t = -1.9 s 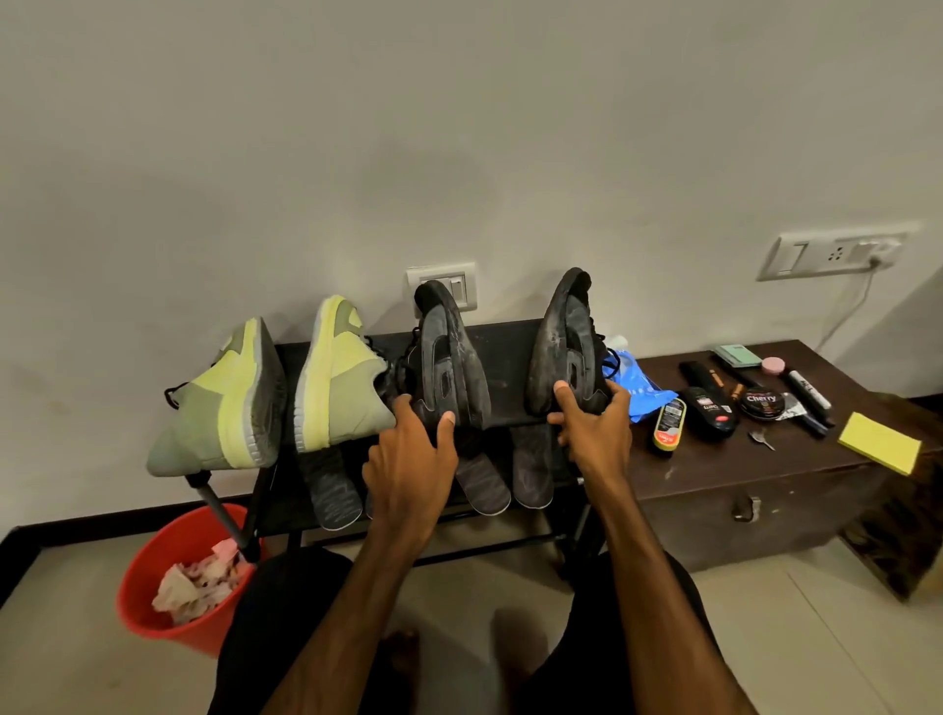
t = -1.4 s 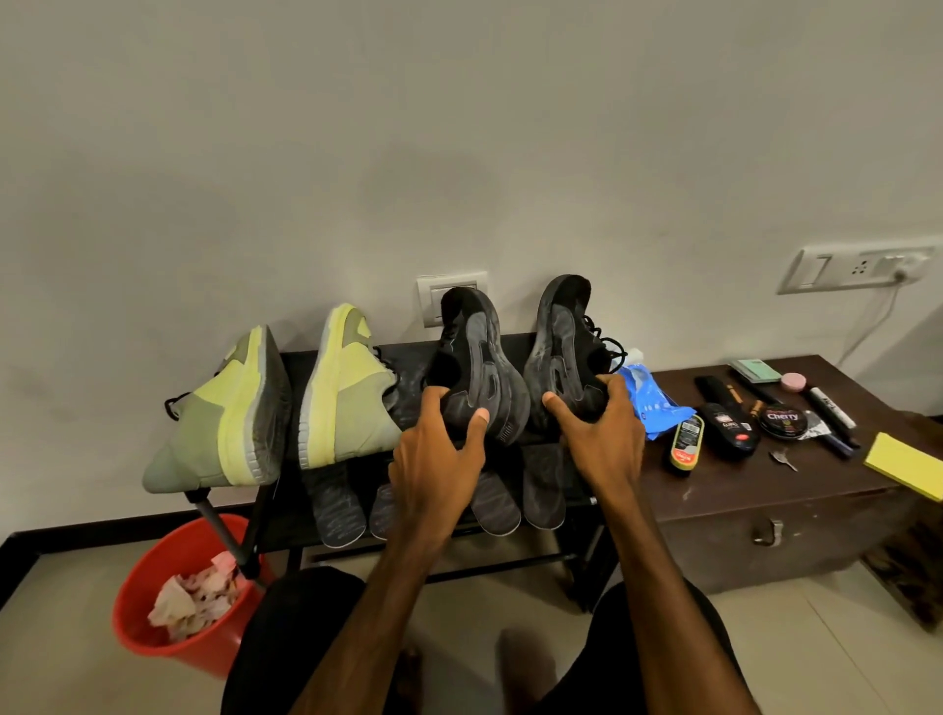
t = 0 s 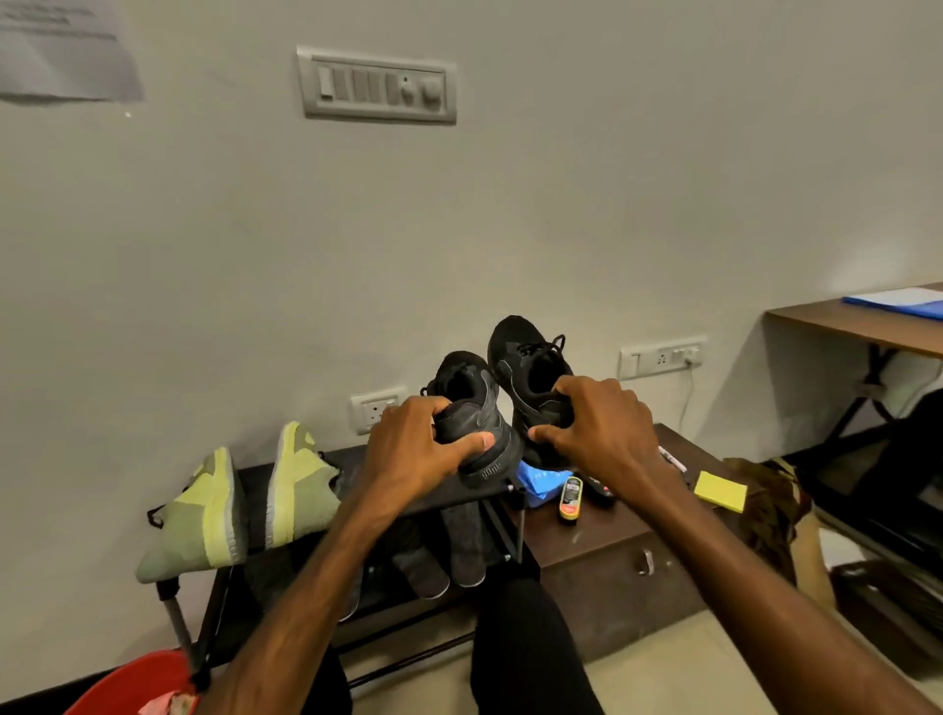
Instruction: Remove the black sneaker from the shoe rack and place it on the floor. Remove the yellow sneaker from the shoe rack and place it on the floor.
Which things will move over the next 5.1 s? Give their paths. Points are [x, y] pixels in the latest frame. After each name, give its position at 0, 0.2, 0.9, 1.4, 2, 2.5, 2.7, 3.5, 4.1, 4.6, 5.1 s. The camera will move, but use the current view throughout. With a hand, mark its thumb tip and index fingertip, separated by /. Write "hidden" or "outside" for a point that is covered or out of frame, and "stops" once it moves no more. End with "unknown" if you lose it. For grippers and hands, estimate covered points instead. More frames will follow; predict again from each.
black sneaker: [473, 413] [557, 446] [657, 686] outside [636, 714] outside outside outside hidden hidden hidden
black sneaker: [532, 383] [615, 409] [706, 682] outside outside outside outside outside hidden hidden hidden
yellow and grey sneaker: [200, 522] [200, 522] [200, 522] [200, 522] [200, 522] [200, 522] [200, 522] [200, 522] [200, 522] [204, 493] [205, 515]
left hand: [494, 435]/[462, 425] [563, 469]/[533, 458] [683, 703]/[639, 655] outside/[633, 702] outside outside outside [585, 593]/[575, 582] [378, 522]/[363, 512] [228, 527]/[212, 511] [206, 535]/[184, 556]
right hand: [529, 426]/[556, 411] [593, 464]/[614, 443] outside/[722, 693] outside outside outside outside [600, 600]/[588, 600] [398, 531]/[385, 525] [310, 508]/[326, 518] [291, 518]/[305, 515]

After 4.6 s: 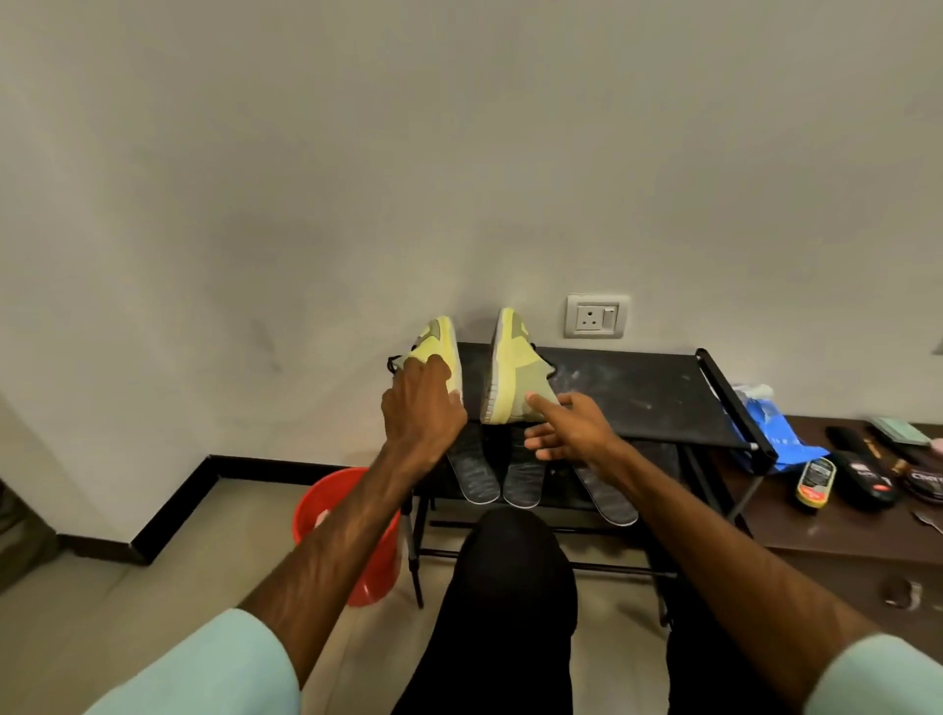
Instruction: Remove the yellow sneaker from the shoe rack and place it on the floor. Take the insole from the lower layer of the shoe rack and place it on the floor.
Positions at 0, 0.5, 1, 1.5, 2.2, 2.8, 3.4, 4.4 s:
yellow and grey sneaker: [432, 354] [426, 374] [418, 375] [249, 439] outside [222, 713] outside outside
yellow and grey sneaker: [517, 373] [509, 369] [502, 363] [355, 375] [323, 700] [315, 686] [318, 709] [318, 709]
left hand: [456, 391]/[442, 372] [435, 393]/[411, 405] [423, 397]/[400, 390] [269, 449]/[222, 459] outside outside outside [488, 503]/[477, 519]
right hand: [529, 396]/[536, 410] [509, 400]/[515, 401] [502, 398]/[514, 394] [394, 430]/[418, 425] [328, 691]/[323, 667] [323, 710]/[323, 685] [324, 692]/[330, 673] [517, 511]/[521, 520]

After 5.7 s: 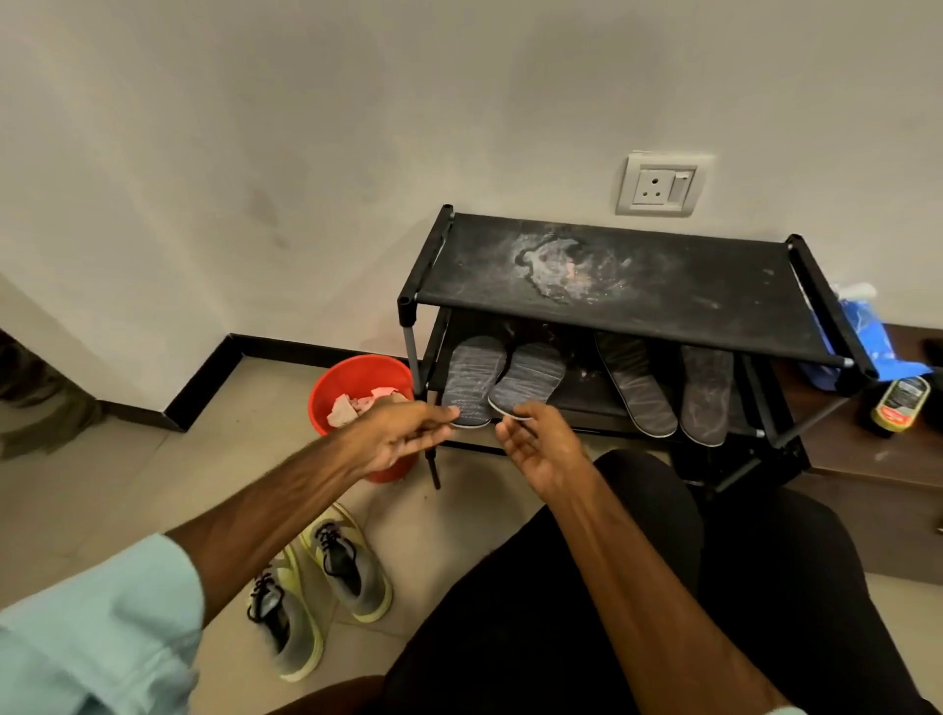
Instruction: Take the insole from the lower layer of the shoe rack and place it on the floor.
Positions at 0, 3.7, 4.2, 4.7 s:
dark grey insole: [471, 380] [452, 485] stops
dark grey insole: [526, 379] hidden hidden [494, 486]
left hand: [460, 414]/[452, 413] [460, 542]/[450, 547] [460, 540]/[448, 547] [455, 556]/[438, 552]

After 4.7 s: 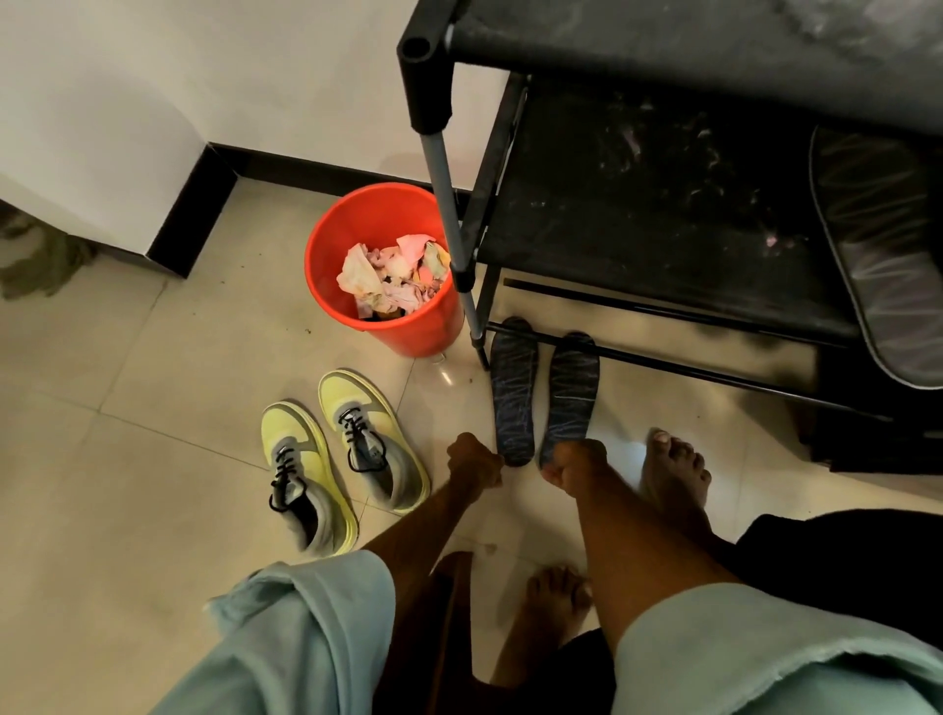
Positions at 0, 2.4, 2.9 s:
dark grey insole: [881, 258] [881, 254] outside
left hand: [507, 467]/[486, 456] outside outside
right hand: [559, 451]/[555, 452] outside unknown

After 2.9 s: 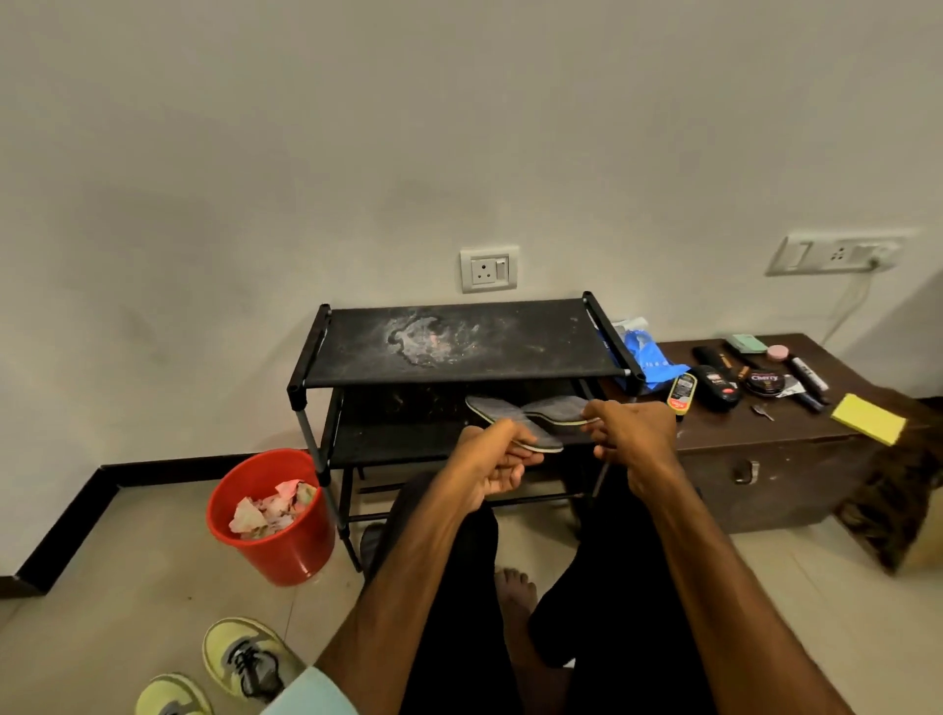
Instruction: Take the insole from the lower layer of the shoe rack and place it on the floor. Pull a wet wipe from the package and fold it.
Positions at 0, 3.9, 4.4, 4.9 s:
dark grey insole: [513, 423] [512, 564] stops
dark grey insole: [561, 410] [559, 530] stops

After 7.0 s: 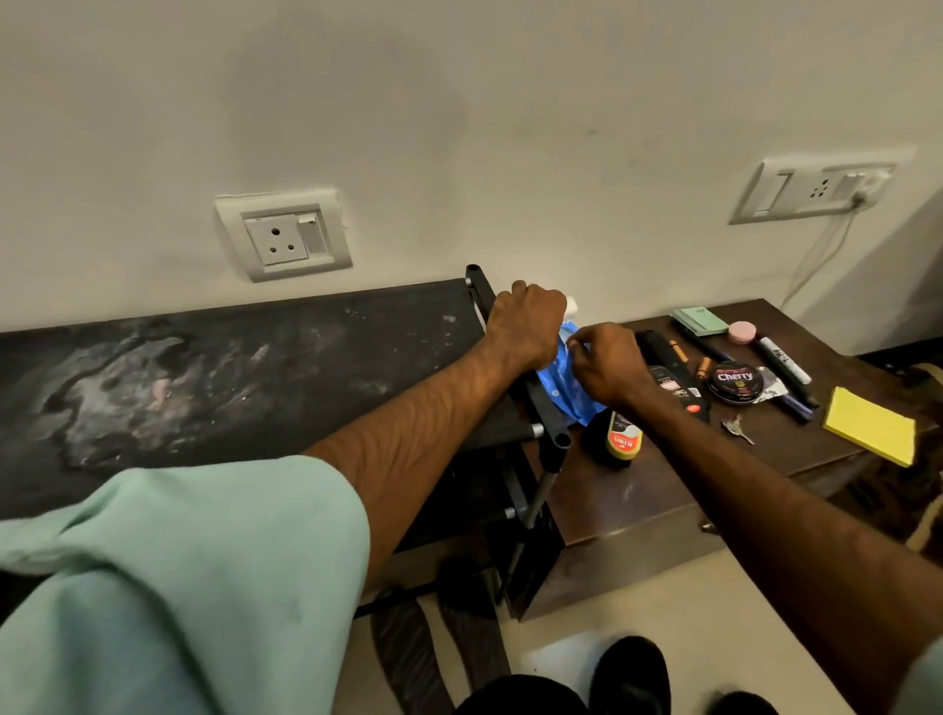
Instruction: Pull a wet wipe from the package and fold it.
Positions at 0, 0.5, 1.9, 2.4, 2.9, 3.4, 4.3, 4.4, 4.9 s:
white wet wipe: hidden hidden hidden [567, 348] [569, 343] [575, 334] [612, 310] [621, 304] [618, 296]
left hand: [537, 332]/[546, 312] [540, 336]/[551, 311] [546, 338]/[549, 312] [544, 342]/[548, 321] [546, 342]/[550, 320] [546, 340]/[551, 320] [537, 335]/[545, 325] [537, 336]/[545, 325] [532, 287]/[551, 273]
right hand: [584, 344]/[588, 367] [581, 333]/[590, 363] [566, 365]/[577, 351] [576, 342]/[578, 347] [574, 342]/[580, 341] [589, 327]/[590, 329] [654, 300]/[645, 305] [664, 296]/[655, 302] [667, 286]/[660, 290]

